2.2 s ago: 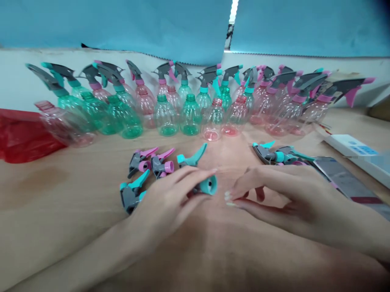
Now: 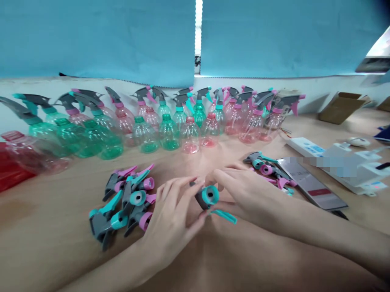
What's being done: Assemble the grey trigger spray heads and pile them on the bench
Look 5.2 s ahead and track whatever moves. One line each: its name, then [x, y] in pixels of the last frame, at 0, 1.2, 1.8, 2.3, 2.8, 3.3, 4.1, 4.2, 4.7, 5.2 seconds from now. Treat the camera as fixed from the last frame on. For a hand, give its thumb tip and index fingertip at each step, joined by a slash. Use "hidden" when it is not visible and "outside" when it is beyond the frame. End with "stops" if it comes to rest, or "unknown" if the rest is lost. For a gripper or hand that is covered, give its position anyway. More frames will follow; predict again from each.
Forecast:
grey spray head with teal trigger: [207, 199] [197, 221] [198, 223] [195, 223] [194, 219] [192, 215] [192, 210] stops
left hand: [202, 207]/[204, 185] [202, 224]/[203, 216] [205, 229]/[204, 214] [204, 227]/[203, 218] [201, 221]/[202, 212] [197, 217]/[200, 209] [197, 218]/[196, 205] [197, 219]/[197, 203] [198, 221]/[196, 203] [197, 222]/[195, 206]
right hand: [212, 202]/[216, 196] [207, 211]/[202, 212] [214, 217]/[212, 219] [213, 225]/[207, 212] [208, 211]/[208, 212] [211, 206]/[202, 218] [200, 195]/[203, 188] [202, 191]/[203, 186] [194, 209]/[199, 201] [196, 208]/[197, 203]

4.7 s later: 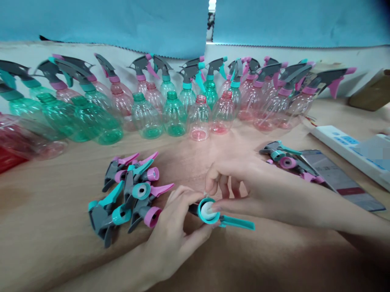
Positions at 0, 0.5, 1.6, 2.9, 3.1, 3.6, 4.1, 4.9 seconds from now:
grey spray head with teal trigger: [136, 185] [136, 185] [136, 185] [136, 185] [136, 185] [136, 185] [136, 185] [142, 176]
grey spray head with teal trigger: [207, 213] [207, 213] [209, 217] [208, 218] [200, 219] outside [116, 281] [117, 242]
left hand: [212, 221]/[210, 201] [211, 221]/[210, 205] [219, 229]/[214, 211] [215, 225]/[213, 204] [199, 225]/[206, 208] outside outside/[132, 264] [134, 256]/[134, 227]
right hand: [212, 213]/[217, 202] [213, 211]/[215, 204] [226, 217]/[224, 218] [225, 215]/[215, 208] [233, 210]/[228, 200] [211, 239]/[214, 230] [165, 241]/[166, 228] [141, 189]/[147, 179]

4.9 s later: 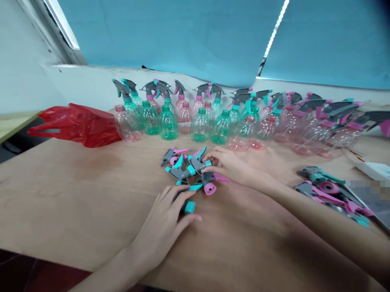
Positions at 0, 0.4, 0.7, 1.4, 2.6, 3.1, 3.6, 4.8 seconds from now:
grey spray head with teal trigger: [198, 163] [200, 181] [200, 172] stops
grey spray head with teal trigger: [183, 201] [183, 202] [188, 196] [185, 188] stops
grey spray head with pink trigger: [310, 192] [310, 192] [310, 192] [313, 190] [286, 185] [260, 180] [245, 171] [245, 173]
left hand: [195, 213]/[196, 194] [195, 211]/[192, 188] [205, 214]/[207, 188] [246, 198]/[249, 186] [281, 194]/[283, 183] [261, 186]/[262, 178] [249, 177]/[245, 169] [250, 179]/[250, 172]
right hand: [204, 169]/[205, 165] [203, 208]/[203, 192] [233, 211]/[230, 202] [321, 204]/[312, 189] [321, 193]/[311, 191] [287, 190]/[309, 207] [260, 175]/[256, 189] [252, 178]/[250, 179]

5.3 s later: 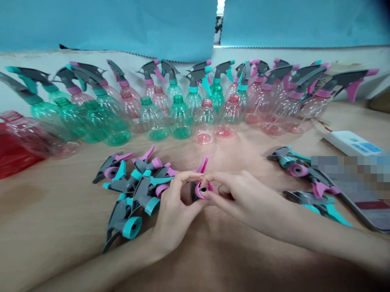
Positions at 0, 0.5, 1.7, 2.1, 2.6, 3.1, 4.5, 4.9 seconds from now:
grey spray head with pink trigger: [200, 188] [207, 195] [208, 192] [207, 192] [209, 194] [209, 193] [208, 196] [209, 198]
left hand: [208, 197]/[200, 180] [213, 206]/[205, 184] [217, 205]/[205, 184] [216, 206]/[205, 185] [217, 207]/[207, 186] [217, 207]/[207, 186] [211, 205]/[207, 188] [213, 205]/[208, 189]
right hand: [209, 194]/[208, 197] [216, 195]/[220, 207] [224, 187]/[223, 195] [223, 192]/[218, 198] [223, 193]/[226, 198] [224, 193]/[219, 200] [219, 198]/[228, 205] [221, 198]/[233, 208]

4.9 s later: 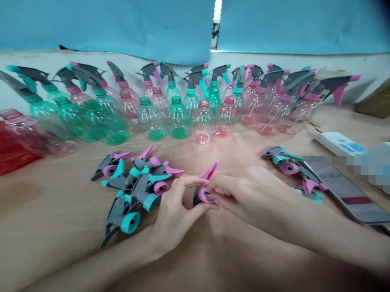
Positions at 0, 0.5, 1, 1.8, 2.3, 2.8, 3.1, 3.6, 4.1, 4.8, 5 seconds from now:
grey spray head with pink trigger: [204, 193] [152, 178] [131, 187] [106, 197] stops
grey spray head with teal trigger: [277, 156] [277, 156] [277, 156] [277, 156] [269, 156] [255, 175] [242, 182] [227, 188] [220, 194] [207, 188] [205, 187]
grey spray head with pink trigger: [293, 169] hidden hidden [306, 168] [293, 176] [279, 184] [283, 182] [261, 179] [249, 166] stops
grey spray head with teal trigger: hidden hidden hidden [307, 200] [307, 200] [307, 200] [307, 200] [273, 202] [265, 192] hidden hidden
white ring gasket: hidden hidden hidden hidden hidden hidden hidden hidden [222, 197] [213, 190] [210, 188]
left hand: [209, 200]/[204, 185] [167, 180]/[164, 164] [146, 191]/[144, 171] [271, 200]/[273, 198] [266, 192]/[268, 188] [251, 187]/[264, 179] [236, 193]/[248, 185] [227, 202]/[234, 193] [219, 203]/[224, 191] [214, 199]/[210, 189] [210, 197]/[208, 186]
right hand: [216, 193]/[227, 203] [230, 204]/[222, 205] [249, 209]/[240, 203] [320, 180]/[314, 177] [270, 164]/[269, 155] [263, 190]/[260, 181] [266, 182]/[266, 179] [259, 215]/[256, 180] [242, 193]/[240, 197] [225, 196]/[224, 213] [221, 195]/[213, 205]

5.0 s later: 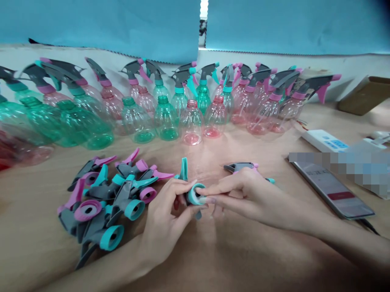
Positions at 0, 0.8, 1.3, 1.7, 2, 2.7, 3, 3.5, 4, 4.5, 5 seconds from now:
grey spray head with teal trigger: [194, 193] [200, 199] [204, 202] [205, 203] [203, 200] [209, 209] [204, 203] [201, 197] [201, 195] [203, 199] [204, 201]
white ring gasket: [199, 195] [203, 201] [208, 205] [209, 206] [206, 203] [212, 214] [223, 198] [204, 192] [202, 195] [206, 199] [207, 201]
left hand: [200, 203]/[197, 192] [204, 207]/[205, 198] [207, 210]/[208, 203] [208, 212]/[208, 202] [206, 210]/[208, 200] [213, 219]/[211, 212] [207, 211]/[205, 199] [209, 209]/[202, 196] [208, 208]/[202, 196] [209, 213]/[206, 198] [211, 216]/[207, 200]
right hand: [209, 202]/[202, 213] [208, 203]/[208, 201] [210, 207]/[214, 206] [214, 211]/[219, 210] [215, 208]/[208, 213] [221, 207]/[216, 215] [235, 200]/[232, 205] [221, 197]/[213, 198] [216, 192]/[211, 198] [219, 200]/[210, 184] [225, 205]/[202, 173]

